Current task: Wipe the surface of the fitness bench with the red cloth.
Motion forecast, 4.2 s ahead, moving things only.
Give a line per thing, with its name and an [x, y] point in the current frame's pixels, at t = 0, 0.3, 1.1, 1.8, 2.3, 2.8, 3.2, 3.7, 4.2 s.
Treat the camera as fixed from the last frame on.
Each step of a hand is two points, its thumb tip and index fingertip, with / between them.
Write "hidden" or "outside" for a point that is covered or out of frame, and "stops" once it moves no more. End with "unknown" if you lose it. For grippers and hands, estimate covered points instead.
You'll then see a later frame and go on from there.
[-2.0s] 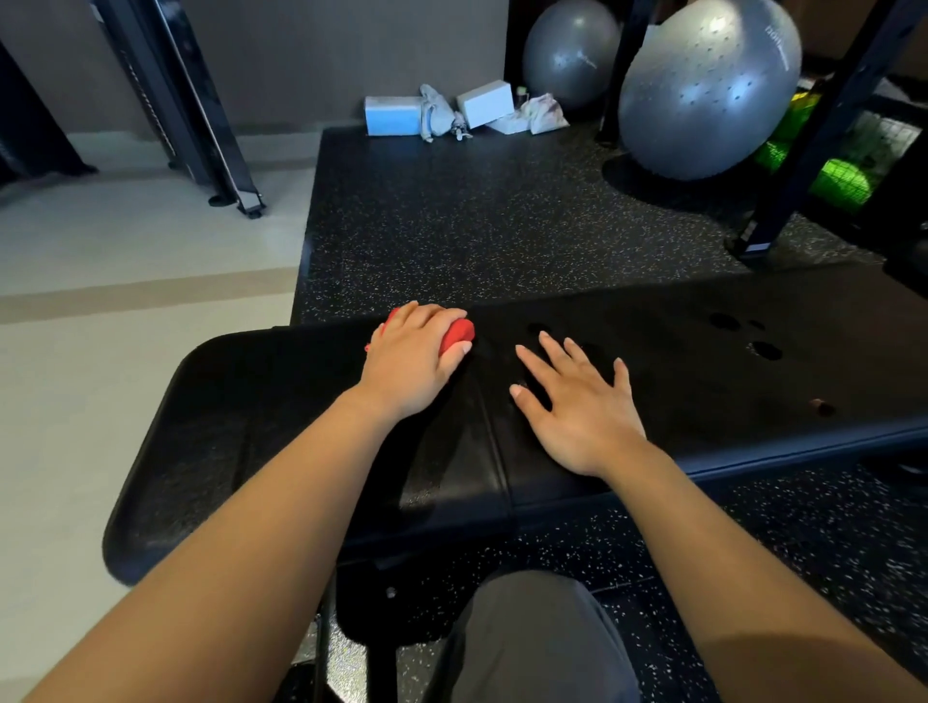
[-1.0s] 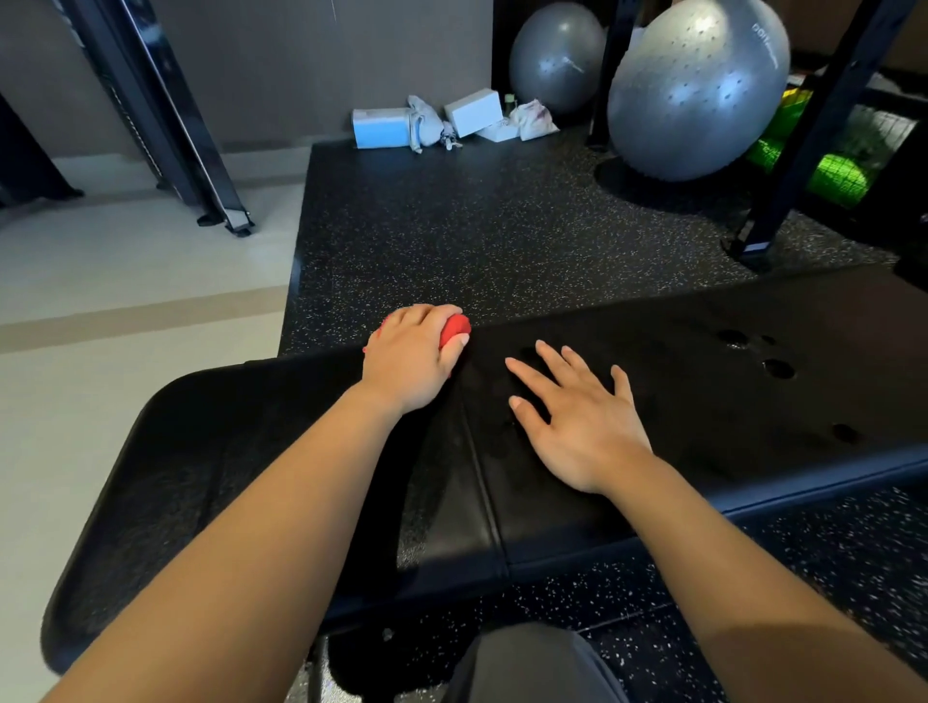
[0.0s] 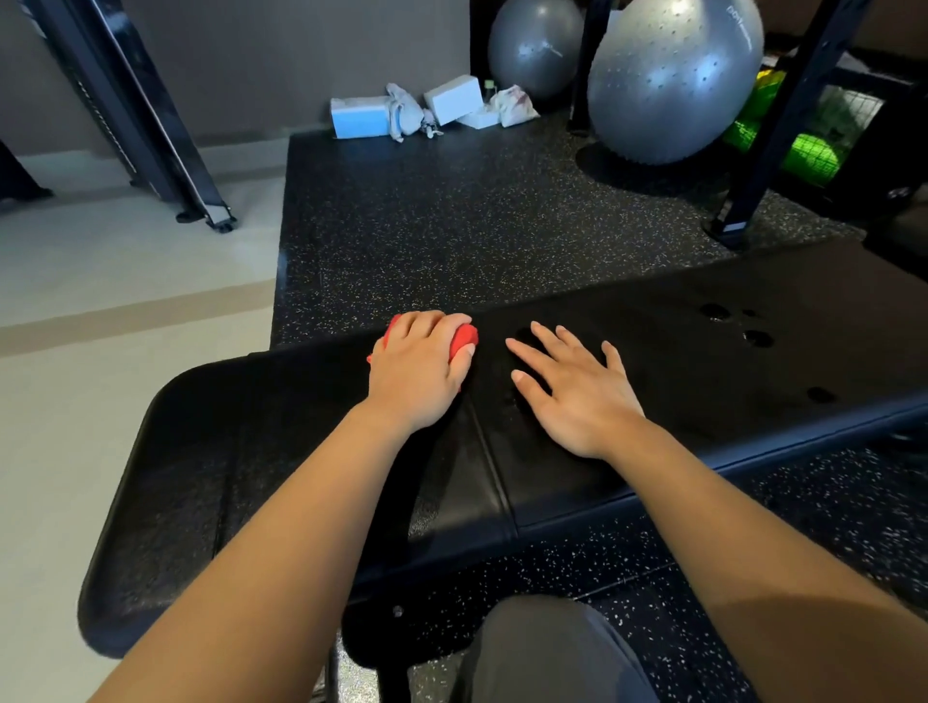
red cloth: [432, 336] [435, 334] [424, 410] [430, 389] [441, 454] [288, 494] [301, 507] [349, 503] [477, 429]
left hand: [469, 342]/[466, 312] [469, 344]/[470, 313] [482, 415]/[458, 378] [474, 386]/[456, 355] [496, 467]/[468, 416] [334, 500]/[314, 453] [363, 505]/[340, 454] [406, 509]/[388, 459] [531, 424]/[508, 390]
right hand: [517, 369]/[508, 335] [519, 370]/[507, 337] [548, 393]/[541, 347] [549, 382]/[538, 346] stops

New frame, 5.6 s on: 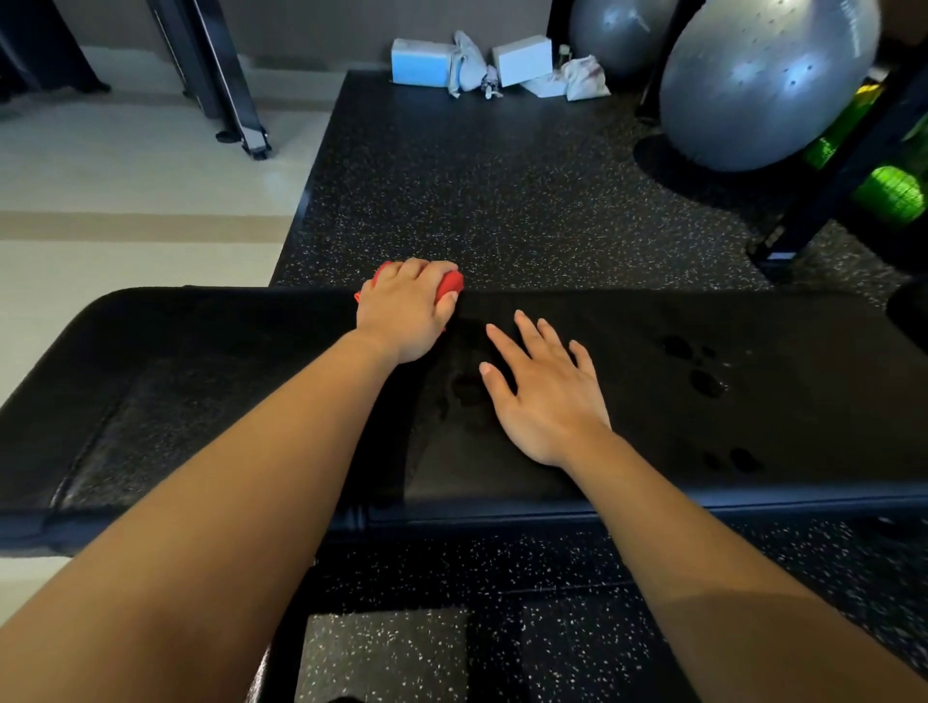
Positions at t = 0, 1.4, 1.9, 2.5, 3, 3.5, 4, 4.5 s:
red cloth: [418, 283] [416, 398] [416, 442] [414, 437] [428, 377] [444, 367] [459, 290] [462, 313]
left hand: [452, 289]/[449, 259] [470, 411]/[465, 369] [474, 469]/[465, 418] [459, 468]/[462, 414] [480, 391]/[474, 352] [494, 377]/[483, 337] [500, 296]/[490, 269] [500, 325]/[496, 289]
right hand: [486, 363]/[489, 319] [561, 387]/[558, 348] [562, 388]/[557, 350] [567, 388]/[561, 351] [562, 386]/[558, 349] [565, 383]/[560, 337] [570, 375]/[563, 334] [550, 347]/[553, 309]

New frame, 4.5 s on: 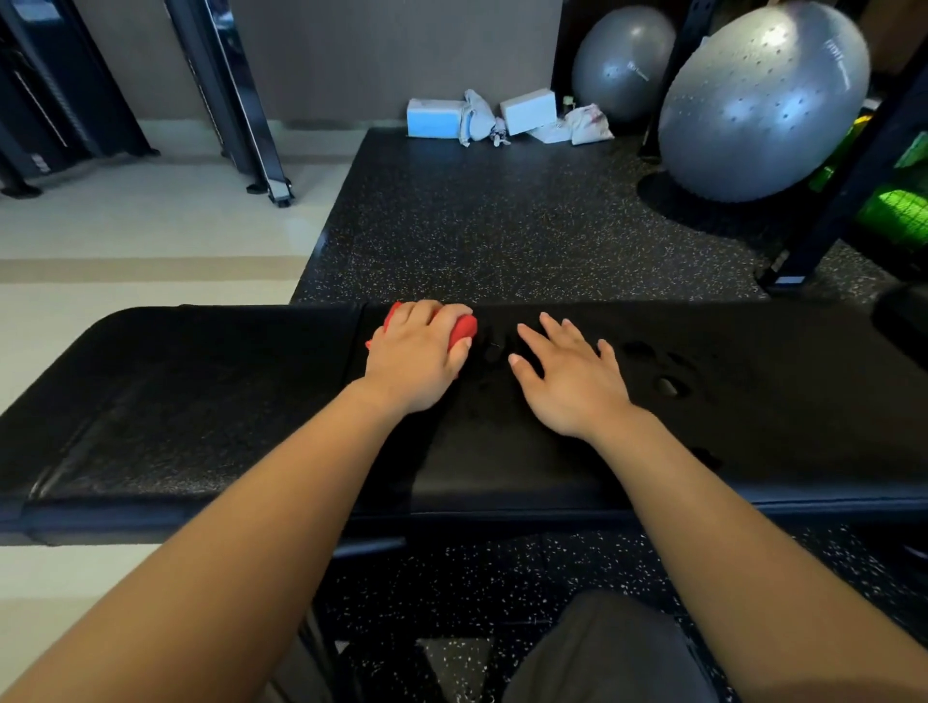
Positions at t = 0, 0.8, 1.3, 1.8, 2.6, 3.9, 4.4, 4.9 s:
red cloth: [431, 325] [434, 322] [461, 294] [459, 323] [468, 311] [479, 334] [497, 304] [471, 353]
left hand: [466, 335]/[464, 302] [471, 335]/[472, 303] [499, 299]/[495, 279] [498, 334]/[497, 297] [505, 322]/[503, 293] [520, 347]/[520, 312] [538, 313]/[537, 286] [506, 373]/[514, 334]
right hand: [513, 354]/[520, 320] [520, 350]/[523, 319] [544, 354]/[549, 318] [547, 354]/[550, 321] [546, 356]/[570, 319] [572, 365]/[581, 328] stops

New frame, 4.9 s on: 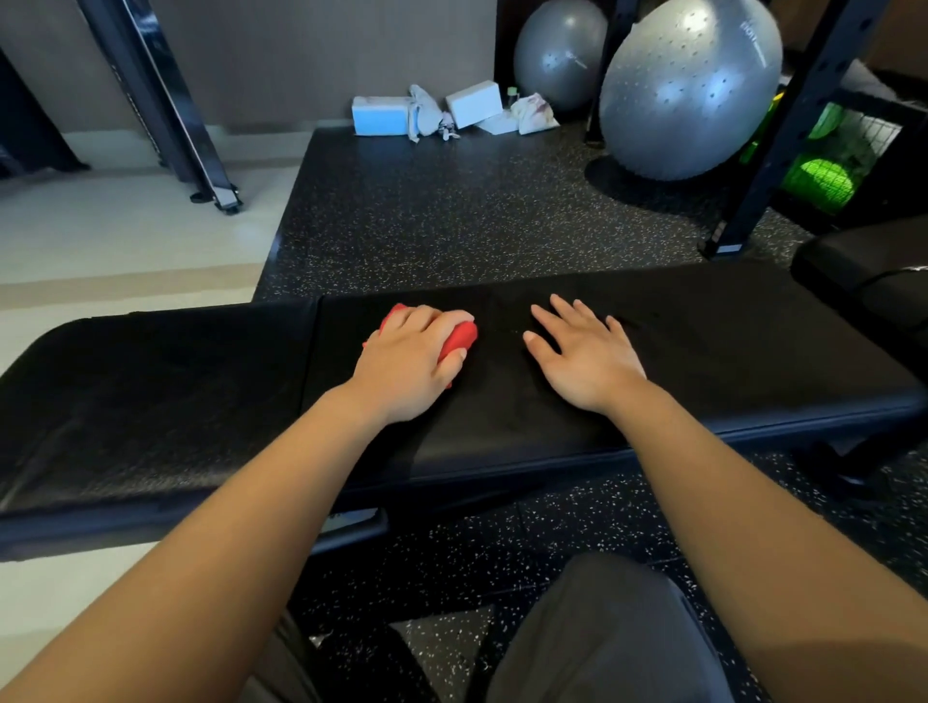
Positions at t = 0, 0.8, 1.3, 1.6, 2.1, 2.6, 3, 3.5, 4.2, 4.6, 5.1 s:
red cloth: [429, 330] [450, 308] [451, 311] [445, 329] [399, 374] [403, 398] [395, 365] [383, 429] [443, 410] [461, 374] [474, 349]
left hand: [464, 345]/[469, 310] [490, 323]/[491, 293] [485, 329]/[489, 295] [486, 341]/[479, 306] [446, 373]/[429, 338] [451, 404]/[443, 361] [440, 362]/[433, 330] [431, 435]/[425, 388] [492, 408]/[481, 372] [508, 374]/[496, 339] [521, 345]/[509, 314]
right hand: [527, 331]/[533, 301] [526, 347]/[530, 318] [531, 347]/[533, 317] [531, 340]/[530, 316] [529, 344]/[532, 317] [521, 370]/[528, 324] [518, 370]/[522, 327] [531, 380]/[527, 338] [582, 383]/[567, 343] stops

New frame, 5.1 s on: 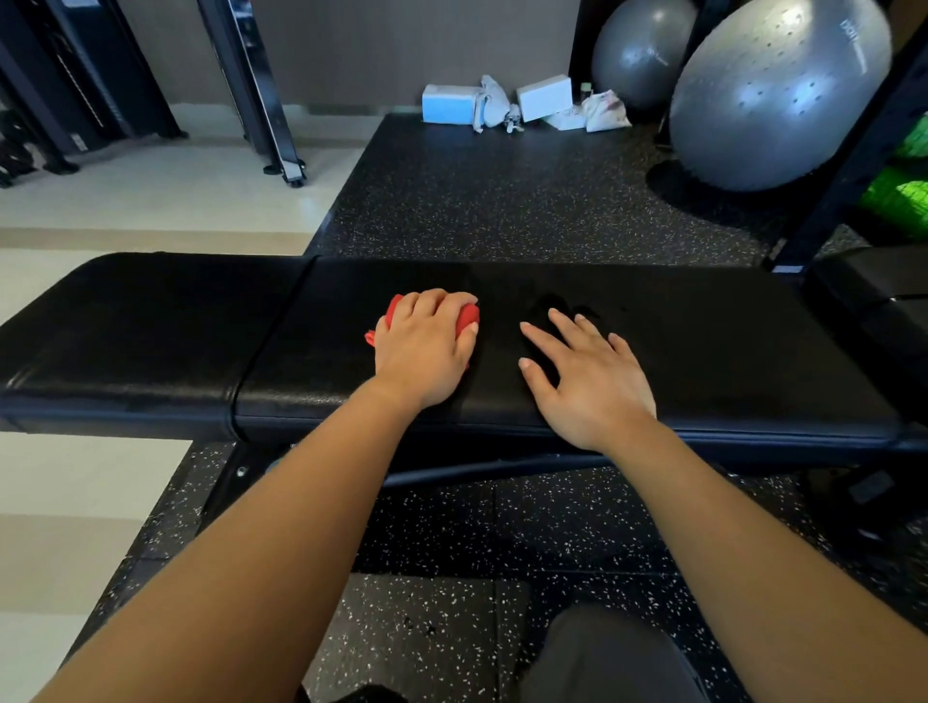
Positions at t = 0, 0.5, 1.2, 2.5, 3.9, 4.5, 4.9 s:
red cloth: [429, 317] [437, 346] [453, 316] [469, 304] [471, 284] [473, 284] [479, 323]
left hand: [473, 319]/[471, 290] [481, 355]/[481, 317] [495, 322]/[492, 291] [516, 307]/[507, 275] [506, 285]/[507, 258] [511, 284]/[511, 255] [522, 327]/[529, 294]
right hand: [524, 357]/[523, 318] [529, 362]/[535, 322] [559, 350]/[559, 313] [558, 339]/[556, 307] [538, 306]/[547, 275] [542, 309]/[548, 278] [600, 330]/[591, 299]

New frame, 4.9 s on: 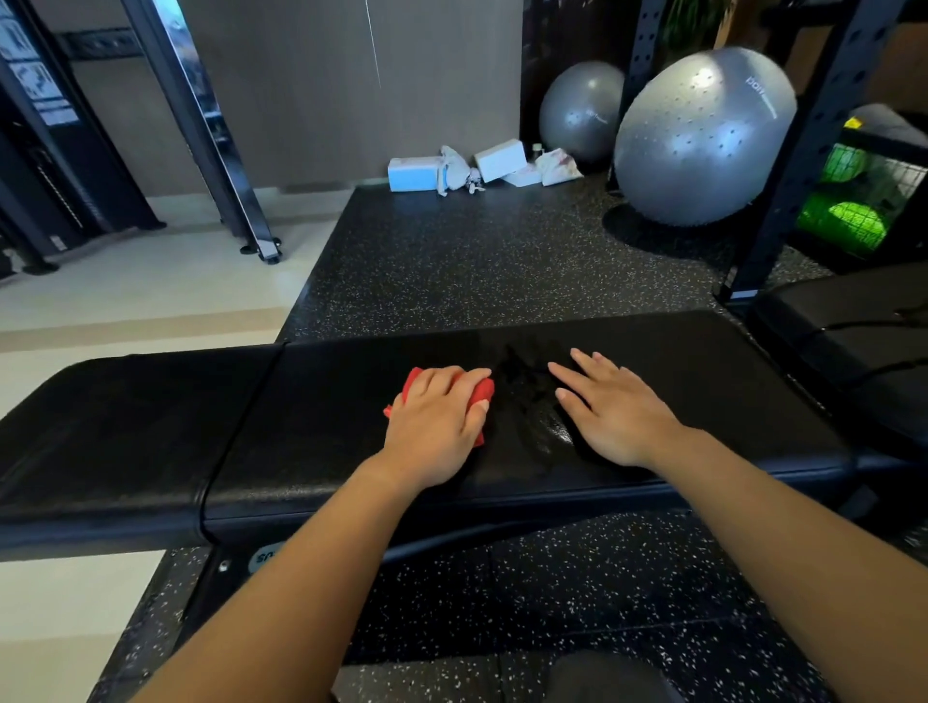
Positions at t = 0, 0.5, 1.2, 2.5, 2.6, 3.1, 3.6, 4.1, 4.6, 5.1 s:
red cloth: [442, 396] [468, 362] [481, 365] [484, 323] [483, 322] [485, 373] [507, 335] [504, 353] [484, 402] [472, 403]
left hand: [483, 395]/[488, 362] [504, 360]/[503, 334] [519, 363]/[518, 336] [517, 317]/[509, 300] [516, 314]/[508, 300] [520, 371]/[519, 339] [543, 332]/[540, 309] [538, 353]/[536, 325] [525, 401]/[523, 367] [510, 407]/[511, 372]
right hand: [559, 389]/[549, 359] [552, 388]/[548, 356] [553, 388]/[549, 356] [552, 371]/[553, 340] [553, 370]/[553, 340] [560, 373]/[558, 346] [570, 376]/[575, 344] [570, 376]/[574, 347] [567, 390]/[572, 359] [570, 391]/[572, 361]

